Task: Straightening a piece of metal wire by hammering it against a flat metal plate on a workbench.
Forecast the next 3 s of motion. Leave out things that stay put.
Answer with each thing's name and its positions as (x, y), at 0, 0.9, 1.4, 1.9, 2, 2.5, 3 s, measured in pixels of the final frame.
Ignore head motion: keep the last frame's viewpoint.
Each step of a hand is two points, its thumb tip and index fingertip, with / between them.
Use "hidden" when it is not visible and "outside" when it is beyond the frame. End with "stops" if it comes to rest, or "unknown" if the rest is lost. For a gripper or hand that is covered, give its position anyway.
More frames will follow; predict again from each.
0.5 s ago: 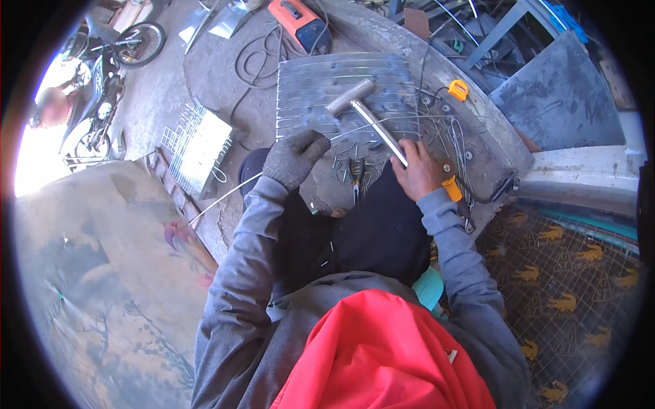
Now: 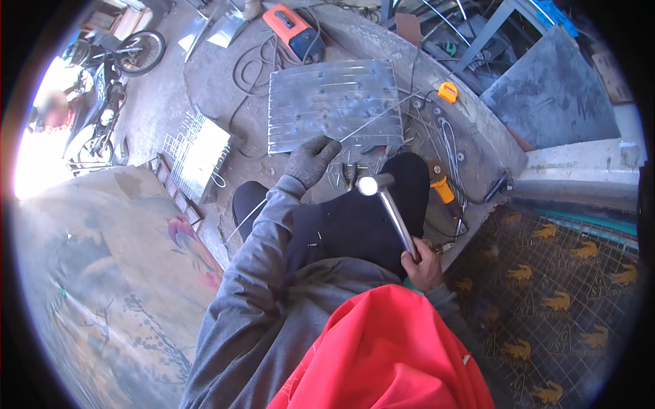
steel hammer with metal handle: (391, 210) (423, 162) (417, 163) (417, 169) (415, 167) (453, 124) (428, 152)
long thin metal wire: (327, 150) (341, 162) (341, 163) (340, 162) stops
left hand: (337, 148)/(334, 150) (357, 154)/(348, 154) (357, 157)/(346, 163) (353, 156)/(346, 160) (353, 157)/(345, 160) (350, 158)/(341, 160) (348, 158)/(337, 159)
right hand: (402, 253)/(408, 242) (417, 203)/(415, 217) (411, 195)/(408, 206) (412, 203)/(410, 216) (412, 201)/(409, 214) (434, 175)/(424, 172) (428, 185)/(419, 199)

